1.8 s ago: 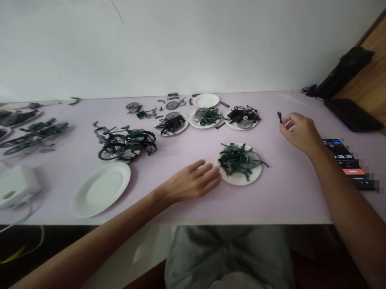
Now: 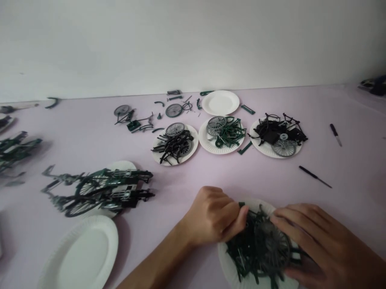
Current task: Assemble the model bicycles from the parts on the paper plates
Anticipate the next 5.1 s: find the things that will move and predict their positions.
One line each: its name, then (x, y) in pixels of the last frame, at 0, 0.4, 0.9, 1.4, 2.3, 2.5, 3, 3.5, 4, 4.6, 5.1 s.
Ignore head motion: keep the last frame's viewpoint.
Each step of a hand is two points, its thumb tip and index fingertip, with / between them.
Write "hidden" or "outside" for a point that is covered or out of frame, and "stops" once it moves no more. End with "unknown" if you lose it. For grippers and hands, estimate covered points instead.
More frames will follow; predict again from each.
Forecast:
spoked model bicycle wheel: (274, 245) (274, 245) (281, 249) (280, 247) (312, 208) (309, 209) (318, 215) (334, 231) (324, 264) (302, 249) (299, 243)
left hand: (245, 208)/(227, 229) (241, 209)/(224, 233) (247, 208)/(224, 230) (245, 199)/(224, 221) (242, 192)/(223, 215) (244, 192)/(224, 214) (244, 192)/(221, 214) (242, 197)/(218, 217) (228, 185)/(208, 197) (193, 152)/(198, 175) (202, 147)/(203, 174)
right hand: (285, 257)/(272, 226) (287, 265)/(276, 238) (276, 272)/(271, 252) (279, 265)/(271, 247) (327, 202)/(290, 197) (301, 204)/(292, 203) (316, 213)/(303, 210) (326, 221)/(338, 231) (301, 260)/(296, 263) (287, 241)/(285, 248) (282, 229)/(278, 233)

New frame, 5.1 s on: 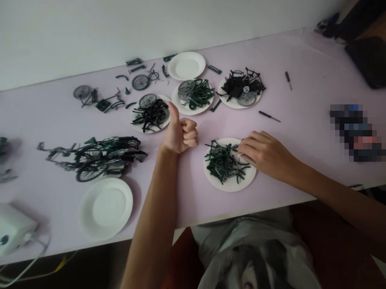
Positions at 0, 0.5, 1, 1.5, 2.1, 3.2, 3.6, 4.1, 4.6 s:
spoked model bicycle wheel: (252, 155) (249, 151) (255, 130) (254, 133) (251, 143) (242, 137) (233, 132) (238, 137) (242, 137)
curved green fender: hidden (238, 147) (245, 123) (245, 127) hidden (240, 127) (235, 122) (240, 128) (244, 127)
left hand: (168, 98)/(181, 128) (180, 101)/(186, 129) (243, 140)/(239, 131) (241, 132)/(237, 129) (245, 142)/(239, 143) (241, 136)/(227, 139) (233, 131)/(225, 132) (241, 133)/(228, 135) (247, 138)/(235, 134)
right hand: (243, 151)/(242, 155) (243, 145)/(238, 149) (240, 130)/(241, 124) (239, 129)/(244, 128) (248, 135)/(244, 134) (232, 149)/(236, 124) (233, 145)/(236, 118) (229, 150)/(236, 124) (231, 147)/(233, 126)

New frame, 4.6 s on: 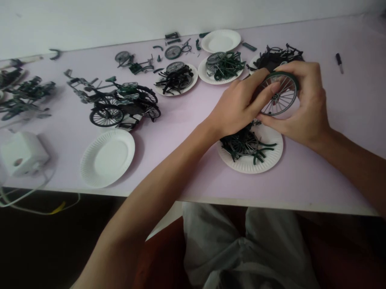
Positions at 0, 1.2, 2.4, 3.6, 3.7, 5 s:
spoked model bicycle wheel: (277, 94) (235, 64) (255, 95) (261, 104) (260, 105) (263, 93)
curved green fender: (286, 75) (237, 44) (255, 83) (260, 92) (258, 93) (269, 134)
left hand: (291, 83)/(266, 97) (230, 45)/(225, 72) (250, 102)/(248, 94) (262, 110)/(255, 111) (263, 110)/(255, 111) (270, 99)/(257, 101)
right hand: (256, 115)/(272, 70) (267, 140)/(265, 137) (271, 96)/(271, 93) (272, 97)/(260, 90) (272, 97)/(259, 89) (267, 101)/(261, 76)

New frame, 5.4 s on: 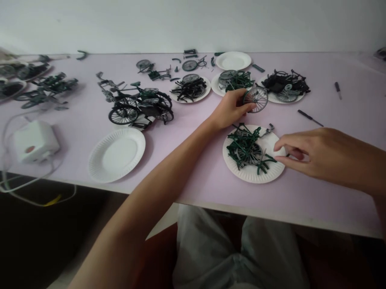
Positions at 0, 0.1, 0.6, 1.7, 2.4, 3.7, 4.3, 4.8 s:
spoked model bicycle wheel: (256, 99) (256, 99) (265, 105) (277, 109) (279, 111) (283, 110) (283, 114) (282, 116)
curved green fender: (270, 158) (270, 158) (297, 142) (285, 104) (282, 105) (285, 100) (292, 102) (291, 102)
left hand: (255, 106)/(247, 107) (255, 107)/(248, 108) (259, 109)/(259, 110) (270, 112)/(271, 115) (274, 112)/(272, 116) (279, 108)/(285, 96) (282, 108)/(301, 96) (279, 109)/(300, 100)
right hand: (284, 153)/(293, 159) (284, 158)/(292, 162) (299, 136)/(297, 139) (297, 108)/(283, 108) (298, 109)/(280, 105) (291, 107)/(294, 97) (291, 109)/(292, 101) (289, 111)/(288, 109)

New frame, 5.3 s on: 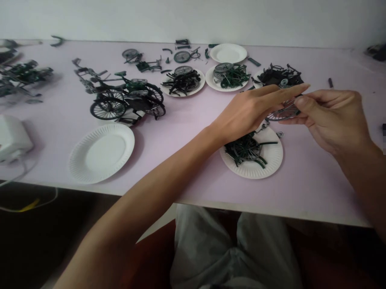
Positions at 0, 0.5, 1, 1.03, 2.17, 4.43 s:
spoked model bicycle wheel: (283, 109) (279, 106) (274, 112) (274, 112) (270, 115) (209, 88)
left hand: (277, 101)/(301, 85) (277, 95)/(294, 83) (288, 130)/(291, 92) (288, 130)/(291, 92) (288, 136)/(289, 102) (225, 64)/(219, 91)
right hand: (294, 98)/(290, 102) (283, 96)/(280, 107) (279, 102)/(282, 114) (279, 102)/(282, 114) (273, 107)/(290, 126) unknown

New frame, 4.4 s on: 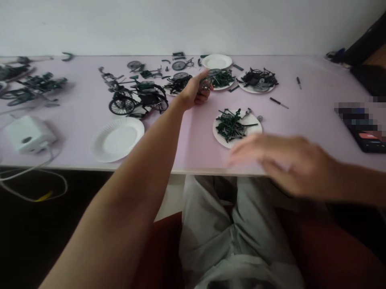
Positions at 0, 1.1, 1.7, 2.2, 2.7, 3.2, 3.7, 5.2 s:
spoked model bicycle wheel: (204, 85) hidden (238, 93) (235, 91) (235, 91) (237, 91) stops
curved green fender: (251, 125) (246, 91) (250, 91) (250, 93) (246, 92) (246, 92) (246, 90) hidden

